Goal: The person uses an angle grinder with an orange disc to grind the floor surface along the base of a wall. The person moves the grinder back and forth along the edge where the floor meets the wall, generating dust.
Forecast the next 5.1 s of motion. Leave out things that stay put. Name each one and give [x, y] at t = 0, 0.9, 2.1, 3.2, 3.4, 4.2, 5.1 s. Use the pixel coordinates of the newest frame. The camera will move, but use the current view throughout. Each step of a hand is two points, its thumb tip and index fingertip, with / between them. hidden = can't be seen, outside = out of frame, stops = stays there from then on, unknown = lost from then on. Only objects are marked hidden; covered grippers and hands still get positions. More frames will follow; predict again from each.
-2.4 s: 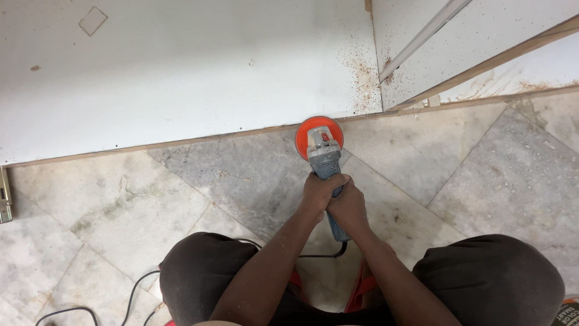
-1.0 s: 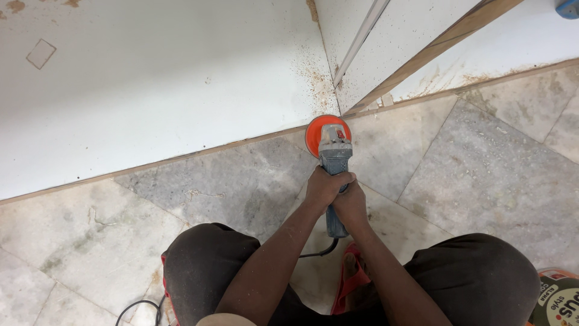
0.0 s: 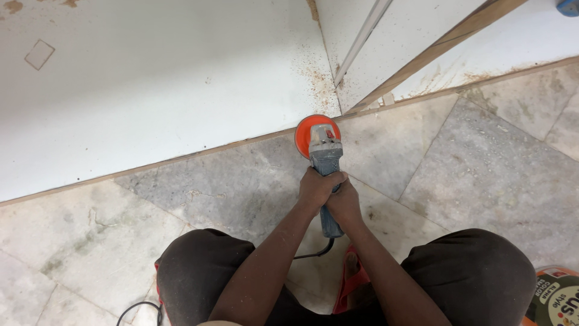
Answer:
angle grinder with orange disc: [326, 161] [324, 164] [259, 176] [292, 171] [302, 169] [285, 172] [281, 168]
left hand: [345, 175]/[335, 176] [342, 178]/[332, 179] [276, 186]/[274, 188] [308, 183]/[305, 186] [318, 182]/[314, 185] [303, 184]/[301, 187] [299, 179]/[296, 182]
right hand: [320, 188]/[331, 178] [318, 191]/[331, 182] [262, 204]/[276, 192] [290, 199]/[307, 188] [298, 197]/[315, 186] [284, 202]/[300, 191] [282, 196]/[297, 185]

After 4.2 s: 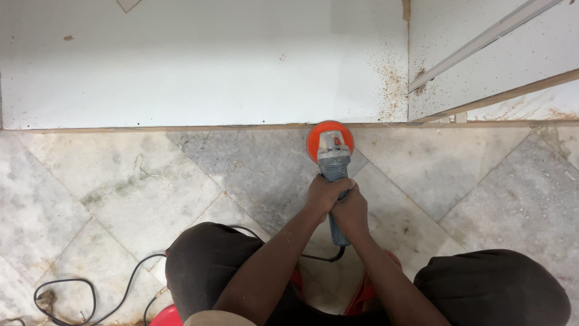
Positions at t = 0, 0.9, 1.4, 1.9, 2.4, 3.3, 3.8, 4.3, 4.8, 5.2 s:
angle grinder with orange disc: [334, 167] [332, 161] [298, 162] [317, 163] [340, 164] [387, 168] [339, 163] [325, 163] [330, 163] [333, 164]
left hand: [351, 182]/[346, 184] [350, 176]/[343, 178] [316, 172]/[314, 174] [335, 175]/[331, 178] [358, 179]/[351, 182] [405, 187]/[394, 189] [359, 176]/[353, 180] [345, 176]/[342, 179] [348, 176]/[344, 178] [353, 177]/[348, 180]
right hand: [326, 196]/[342, 188] [326, 189]/[342, 181] [298, 189]/[314, 177] [312, 192]/[329, 182] [333, 191]/[350, 185] [373, 194]/[390, 192] [334, 191]/[349, 183] [320, 193]/[339, 183] [324, 191]/[341, 182] [328, 191]/[345, 183]

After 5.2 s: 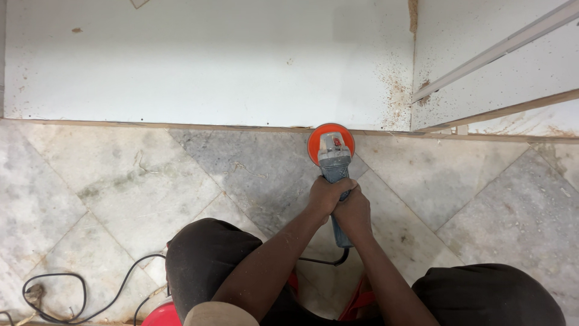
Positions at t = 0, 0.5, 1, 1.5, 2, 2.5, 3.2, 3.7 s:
angle grinder with orange disc: [335, 169] [353, 172] [367, 174] [384, 175] [383, 175] [384, 174] [388, 172] [370, 173]
left hand: [354, 183]/[348, 186] [372, 187]/[365, 191] [386, 190]/[378, 192] [403, 194]/[394, 195] [402, 194]/[391, 195] [403, 192]/[391, 194] [406, 192]/[393, 193] [390, 191]/[376, 194]
right hand: [328, 196]/[346, 189] [344, 199]/[361, 194] [356, 199]/[373, 195] [371, 200]/[388, 197] [369, 199]/[384, 196] [370, 196]/[384, 195] [373, 196]/[386, 194] [360, 199]/[370, 193]

